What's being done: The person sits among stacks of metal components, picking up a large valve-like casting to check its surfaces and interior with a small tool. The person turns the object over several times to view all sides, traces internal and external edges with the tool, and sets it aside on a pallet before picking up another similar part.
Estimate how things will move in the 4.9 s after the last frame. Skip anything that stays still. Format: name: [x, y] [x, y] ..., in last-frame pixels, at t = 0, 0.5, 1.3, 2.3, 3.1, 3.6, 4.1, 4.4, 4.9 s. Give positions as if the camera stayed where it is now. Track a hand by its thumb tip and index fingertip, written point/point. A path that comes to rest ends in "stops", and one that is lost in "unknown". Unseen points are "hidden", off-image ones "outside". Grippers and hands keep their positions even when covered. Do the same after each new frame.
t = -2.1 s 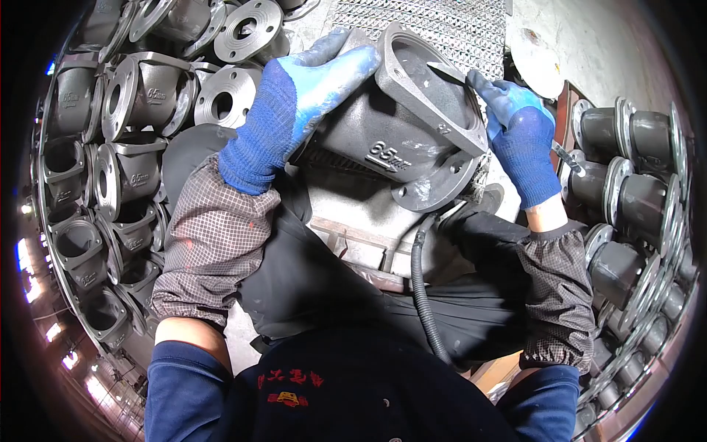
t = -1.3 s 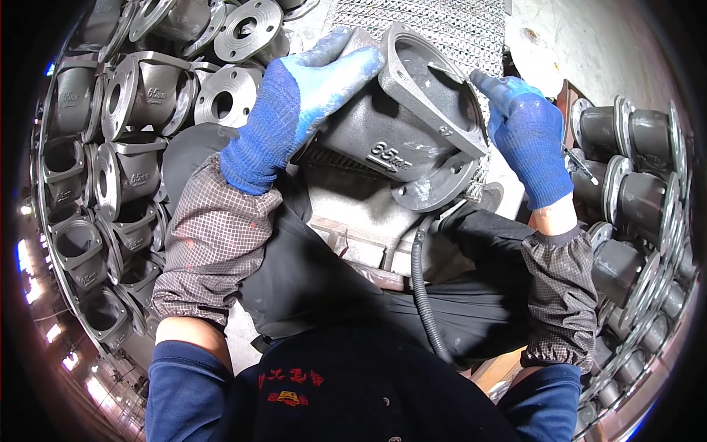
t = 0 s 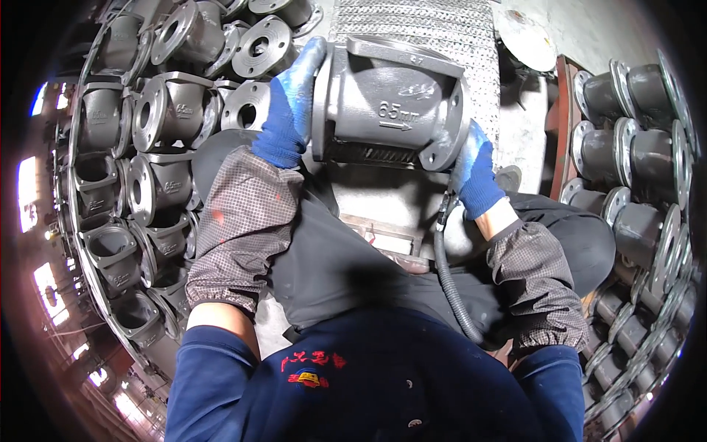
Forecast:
gray flanged valve casting: [391, 105] [383, 93] [391, 89] [384, 113] [374, 91] [380, 119] [374, 113] [357, 105] [361, 104]
thin metal scraper blade: [488, 90] [466, 81] [473, 79] [475, 137] [460, 72] [472, 99] [451, 157] [439, 103] [448, 63]
left hand: [326, 57]/[329, 40] [307, 43]/[331, 46] [309, 71]/[335, 72] [292, 60]/[319, 55] [306, 70]/[313, 63] [290, 72]/[321, 77] [302, 81]/[306, 47] [289, 73]/[287, 54] [272, 58]/[297, 62]
right hand: [465, 121]/[452, 113] [464, 97]/[451, 91] [472, 95]/[463, 88] [472, 77]/[453, 70] [448, 85]/[444, 80] [468, 101]/[449, 94] [448, 68]/[432, 63] [428, 62]/[412, 66] [432, 70]/[422, 64]

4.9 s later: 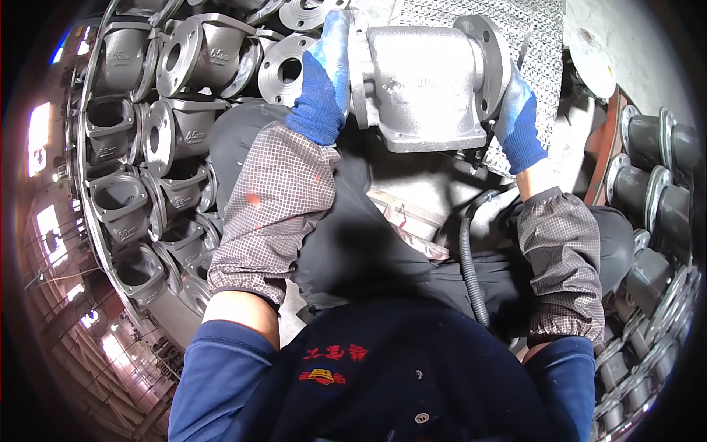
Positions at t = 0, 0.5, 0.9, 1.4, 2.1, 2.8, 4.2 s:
gray flanged valve casting: [426, 84] [452, 89] [453, 91] [448, 91] [451, 91] [449, 91] [459, 90]
thin metal scraper blade: [519, 64] [536, 85] hidden hidden hidden hidden [506, 245]
left hand: [341, 14]/[363, 24] [398, 57]/[427, 24] [422, 59]/[393, 16] [396, 62]/[419, 33] [394, 66]/[416, 37] [385, 57]/[413, 35] [416, 47]/[413, 14]
right hand: [504, 67]/[491, 58] [525, 78]/[506, 68] [533, 89]/[522, 82] [487, 90]/[498, 84] [493, 96]/[502, 85] [490, 98]/[499, 86] [517, 245]/[509, 214]

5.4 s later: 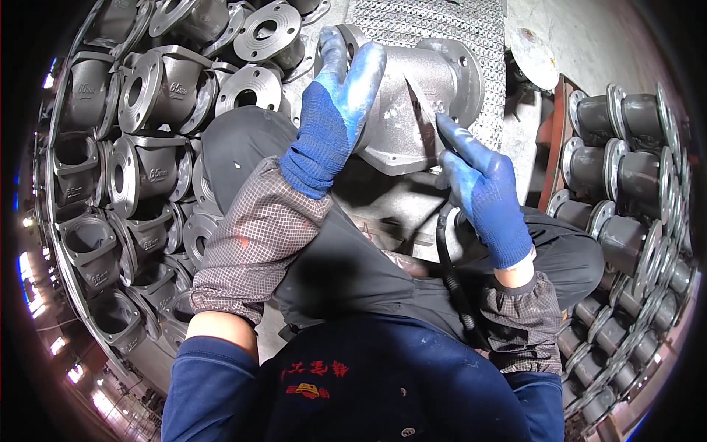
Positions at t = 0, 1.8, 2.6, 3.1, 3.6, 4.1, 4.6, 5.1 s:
thin metal scraper blade: [435, 130] [491, 166] [460, 147] stops
left hand: [369, 72]/[378, 48] [358, 74]/[361, 51] [340, 84]/[351, 49] [345, 81]/[361, 46] [344, 83]/[357, 46] [337, 81]/[362, 43] [343, 84]/[363, 45] [346, 81]/[359, 44]
right hand: [449, 157]/[444, 124] [497, 202]/[497, 167] [473, 180]/[466, 153] [479, 176]/[467, 156] [477, 179]/[467, 157] stops

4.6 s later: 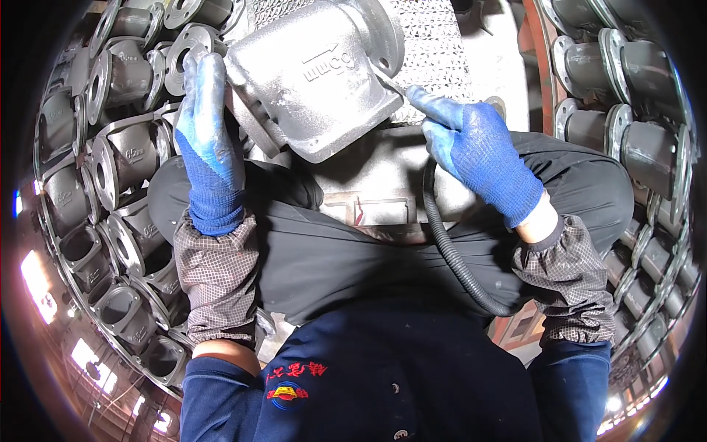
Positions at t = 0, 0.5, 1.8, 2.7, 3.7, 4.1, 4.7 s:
gray flanged valve casting: [313, 77] [313, 76] [316, 71] [314, 73] [316, 72] [303, 80] [327, 69]
thin metal scraper blade: [403, 93] [405, 94] [355, 76] [335, 91] [347, 84] [344, 42] outside
left hand: [230, 95]/[218, 51] [229, 91]/[216, 52] [255, 84]/[241, 46] [255, 84]/[242, 44] [267, 72]/[229, 41] [265, 75]/[255, 34] [239, 32]/[242, 5]
right hand: [435, 126]/[417, 103] [432, 125]/[416, 106] [385, 115]/[368, 77] [375, 122]/[346, 78] [382, 118]/[352, 74] [327, 41]/[314, 33] outside

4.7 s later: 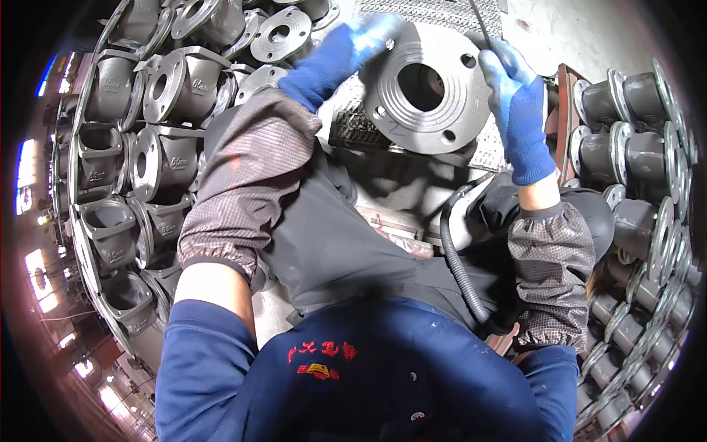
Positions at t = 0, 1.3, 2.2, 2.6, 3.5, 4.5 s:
gray flanged valve casting: [425, 91] [469, 89] [570, 73] [619, 377] [593, 307] [600, 287]
thin metal scraper blade: [486, 39] [557, 109] [652, 107] [610, 431] [577, 344] [601, 320]
left hand: [377, 33]/[384, 16] [419, 110]/[437, 126] [462, 8]/outside [619, 316]/[661, 305] [604, 302]/[606, 292] [582, 314]/[606, 300]
right hand: [485, 55]/[482, 37] [546, 104]/[529, 104] [633, 108]/[624, 95] [613, 394]/[624, 389] [581, 332]/[586, 331] [605, 311]/[605, 306]

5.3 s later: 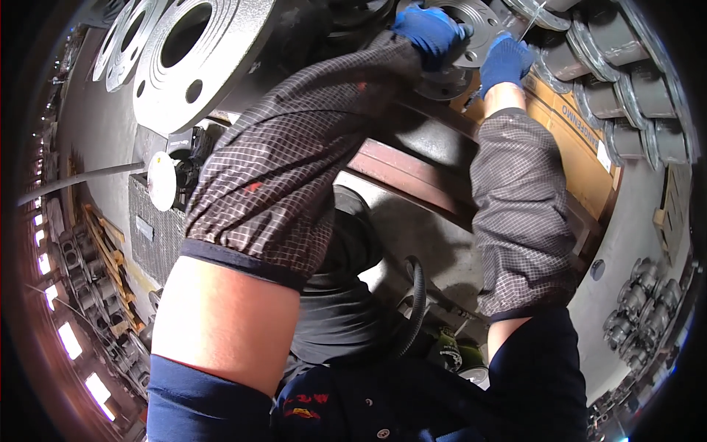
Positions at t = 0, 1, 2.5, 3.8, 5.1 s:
thin metal scraper blade: [519, 39] [485, 168] [151, 295] [180, 260] [145, 274]
gray flanged valve casting: [172, 373] [172, 373] [212, 373] [202, 312] [203, 310]
left hand: [455, 45]/[464, 29] [337, 245]/[331, 229] [207, 377]/[201, 380] [176, 337]/[181, 331] [189, 335]/[189, 320]
right hand: [495, 47]/[502, 45] [466, 165]/[462, 152] [140, 301]/[156, 291] [163, 265]/[183, 264] [163, 287]/[158, 274]

